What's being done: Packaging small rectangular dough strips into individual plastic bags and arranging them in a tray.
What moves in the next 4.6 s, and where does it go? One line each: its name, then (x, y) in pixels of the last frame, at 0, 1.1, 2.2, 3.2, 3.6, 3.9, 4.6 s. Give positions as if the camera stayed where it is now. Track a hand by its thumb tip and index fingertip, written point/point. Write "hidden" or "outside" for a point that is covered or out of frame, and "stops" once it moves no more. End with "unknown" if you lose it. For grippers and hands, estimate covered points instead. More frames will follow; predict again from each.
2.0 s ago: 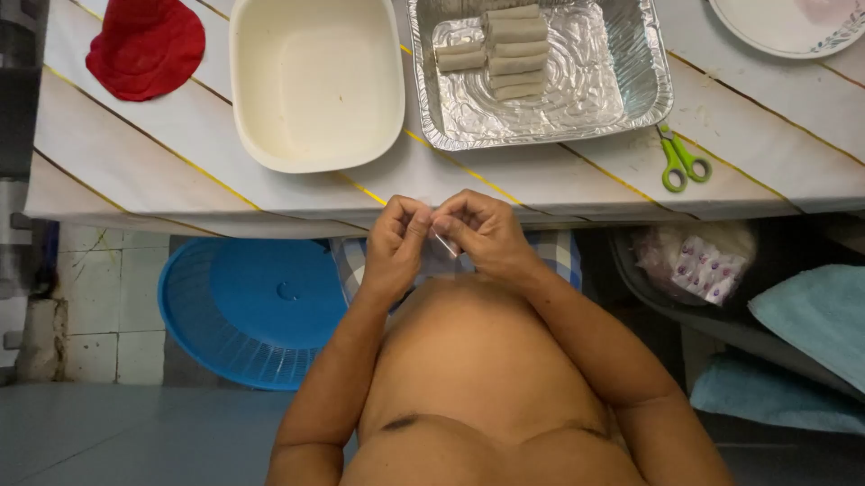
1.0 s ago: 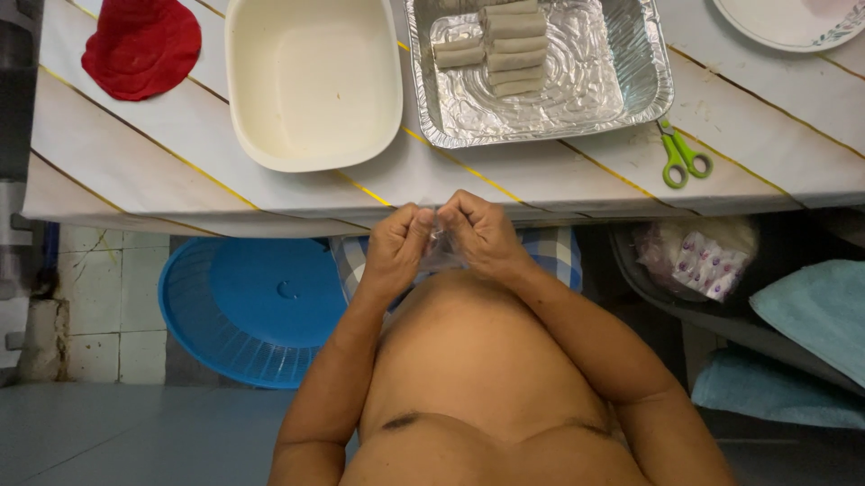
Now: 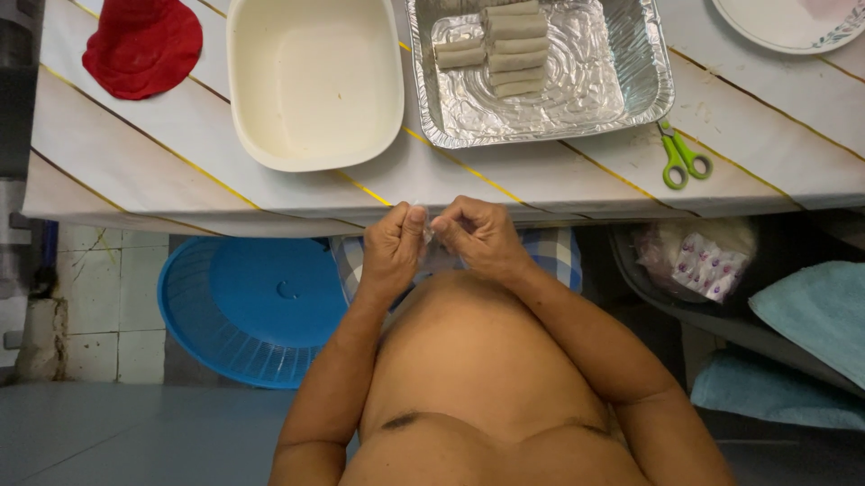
left hand: (418, 205)/(421, 242) (417, 205)/(427, 197) (418, 206)/(424, 233) (429, 219)/(425, 205) (437, 220)/(442, 231) (419, 208)/(425, 242) (429, 214)/(429, 223)
right hand: (434, 219)/(438, 233) (438, 208)/(441, 229) (435, 218)/(427, 213) (438, 216)/(426, 213) (442, 216)/(455, 231) (440, 221)/(432, 219) (437, 220)/(432, 221)

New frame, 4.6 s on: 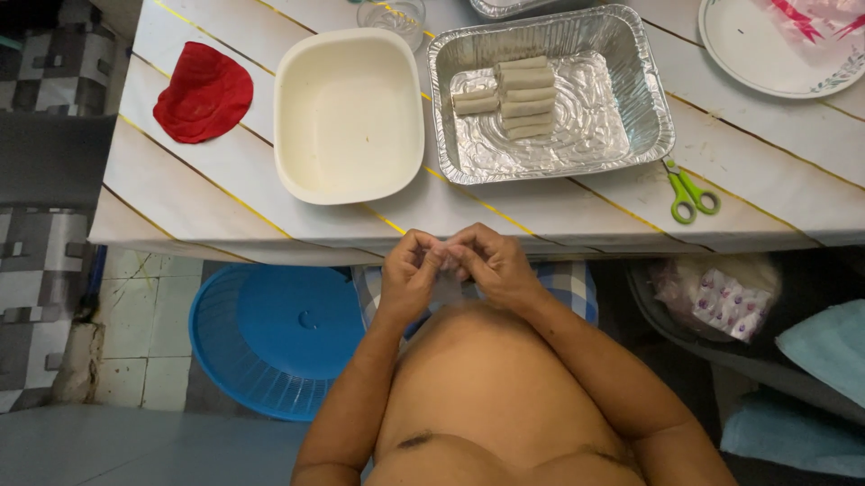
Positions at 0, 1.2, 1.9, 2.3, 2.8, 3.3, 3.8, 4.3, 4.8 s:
left hand: (444, 242)/(444, 251) (425, 234)/(432, 246) (431, 235)/(435, 262) (425, 232)/(432, 253) (440, 242)/(433, 233) (441, 242)/(442, 244) (446, 241)/(450, 266) (434, 238)/(438, 256) (442, 240)/(437, 234)

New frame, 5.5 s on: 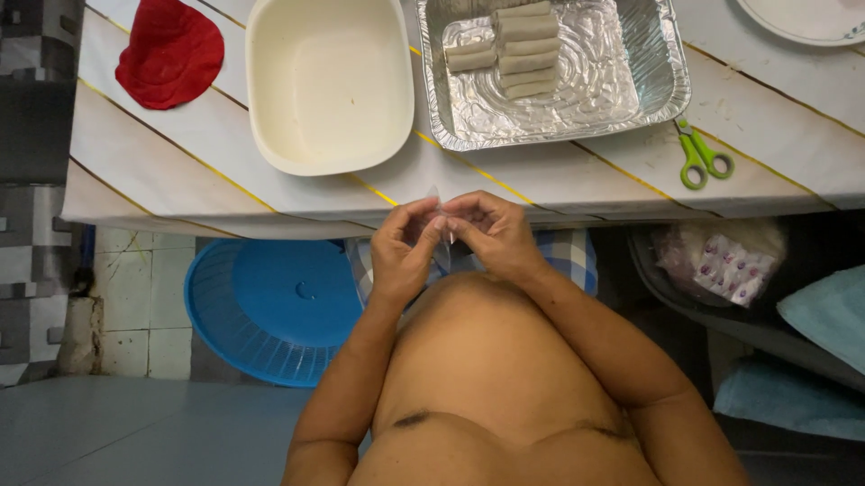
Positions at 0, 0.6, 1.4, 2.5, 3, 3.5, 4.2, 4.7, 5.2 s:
small clear plastic bag: (442, 236) (452, 239) (453, 241) (447, 221) (427, 229) (423, 234) (437, 234) (429, 235) (414, 238)
left hand: (444, 220)/(435, 200) (433, 214)/(434, 212) (431, 213)/(417, 198) (430, 214)/(433, 209) (410, 227)/(406, 217) (409, 228)/(403, 223) (442, 244)/(435, 242) (424, 250)/(415, 243) (395, 233)/(390, 227)
right hand: (446, 220)/(446, 203) (444, 226)/(453, 223) (440, 234)/(452, 219) (448, 206)/(453, 208) (438, 228)/(445, 226) (421, 262)/(428, 239) (443, 224)/(435, 217) (427, 239)/(436, 225) (421, 257)/(427, 243)

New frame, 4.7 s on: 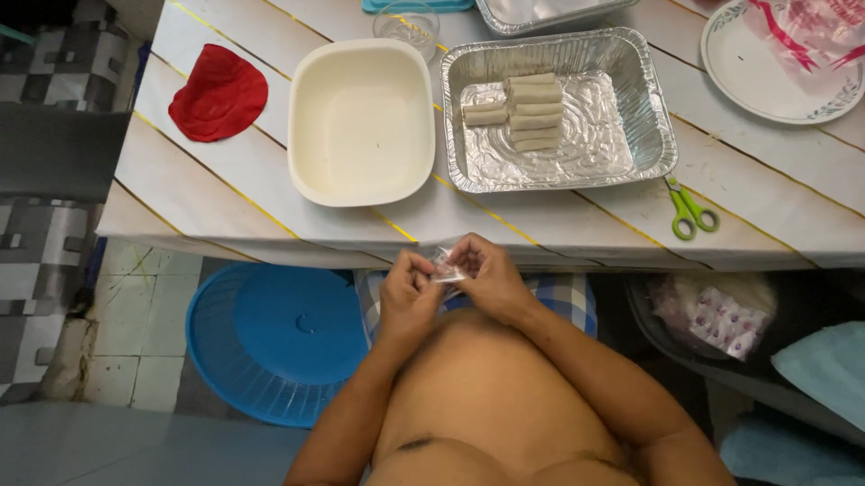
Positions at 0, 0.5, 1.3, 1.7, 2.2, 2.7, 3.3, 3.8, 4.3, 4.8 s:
small clear plastic bag: (445, 267) (430, 270) (472, 262) (464, 269) (451, 269) (447, 265) (471, 266) (469, 261) stops
left hand: (439, 281)/(431, 274) (413, 264)/(409, 258) (458, 279)/(458, 281) (463, 277)/(451, 276) (437, 275)/(433, 269) (442, 261)/(430, 268) (468, 287)/(454, 301) (465, 278)/(457, 276) (461, 266)/(447, 273) (468, 278)/(454, 270)
right hand: (442, 271)/(450, 259) (437, 287)/(442, 274) (468, 245)/(477, 241) (464, 262)/(467, 255) (455, 274)/(458, 264) (463, 270)/(461, 263) (471, 246)/(479, 240) (452, 249)/(465, 248) (466, 235)/(472, 235) (462, 241)/(458, 240)

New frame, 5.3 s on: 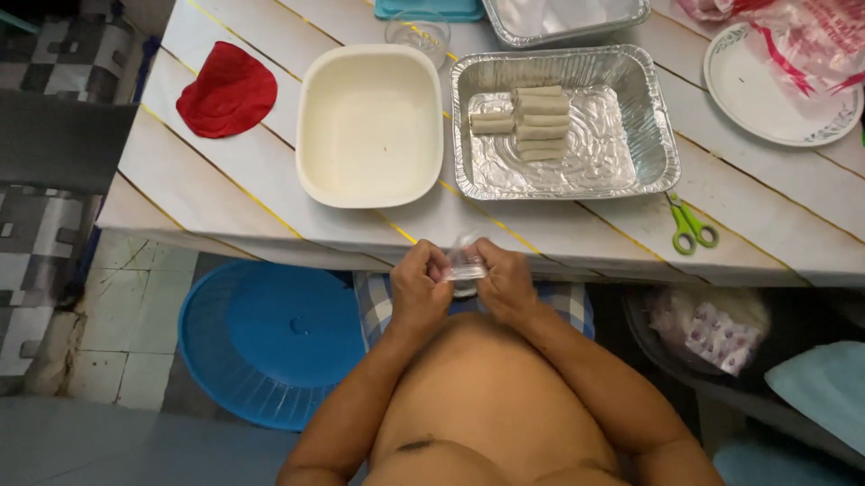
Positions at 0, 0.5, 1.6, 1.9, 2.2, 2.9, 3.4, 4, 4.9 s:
left hand: (450, 268)/(443, 270) (468, 277)/(455, 288) (439, 268)/(433, 268) (456, 263)/(439, 249) (461, 275)/(454, 283) (474, 265)/(464, 265) (451, 270)/(443, 274) (460, 275)/(453, 283) (452, 265)/(450, 266)
right hand: (469, 257)/(468, 265) (479, 242)/(475, 253) (470, 252)/(486, 263) (468, 263)/(472, 259) (472, 253)/(495, 258) (470, 249)/(489, 259) (482, 246)/(501, 270) (480, 240)/(505, 271) (472, 258)/(480, 262)

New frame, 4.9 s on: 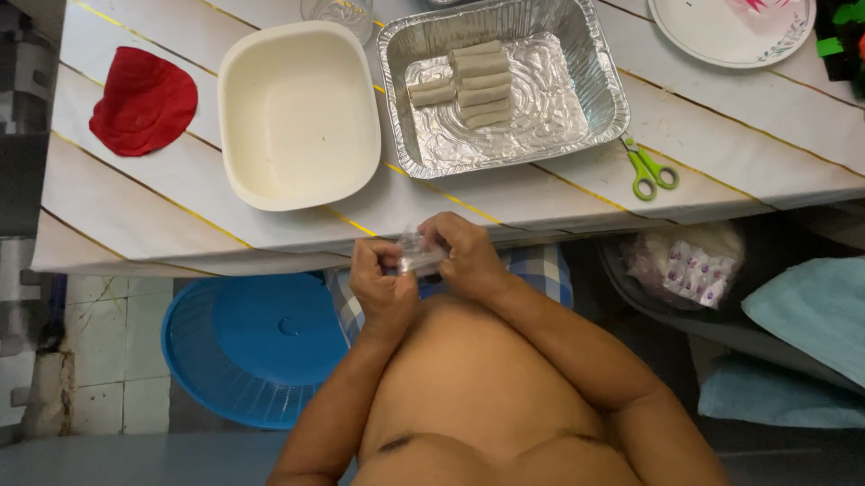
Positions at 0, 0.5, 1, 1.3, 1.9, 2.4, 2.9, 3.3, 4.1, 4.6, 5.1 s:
small clear plastic bag: (419, 254) (425, 254) (428, 250) (427, 250) (421, 249) (420, 255) (416, 259) (418, 265) (415, 246) (440, 234) (414, 244)
left hand: (402, 255)/(398, 257) (408, 258)/(407, 266) (418, 257)/(409, 266) (415, 258)/(406, 265) (407, 259)/(401, 261) (411, 250)/(402, 251) (399, 258)/(393, 255) (407, 264)/(404, 251) (417, 260)/(407, 259) (392, 236)/(393, 222) (361, 232)/(347, 220)
right hand: (424, 243)/(432, 247) (420, 243)/(427, 241) (422, 229)/(433, 228) (416, 236)/(427, 233) (415, 239)/(424, 233) (412, 251)/(418, 245) (413, 264)/(419, 257) (408, 269)/(413, 255) (421, 250)/(424, 255) (435, 239)/(439, 213) (423, 260)/(422, 215)

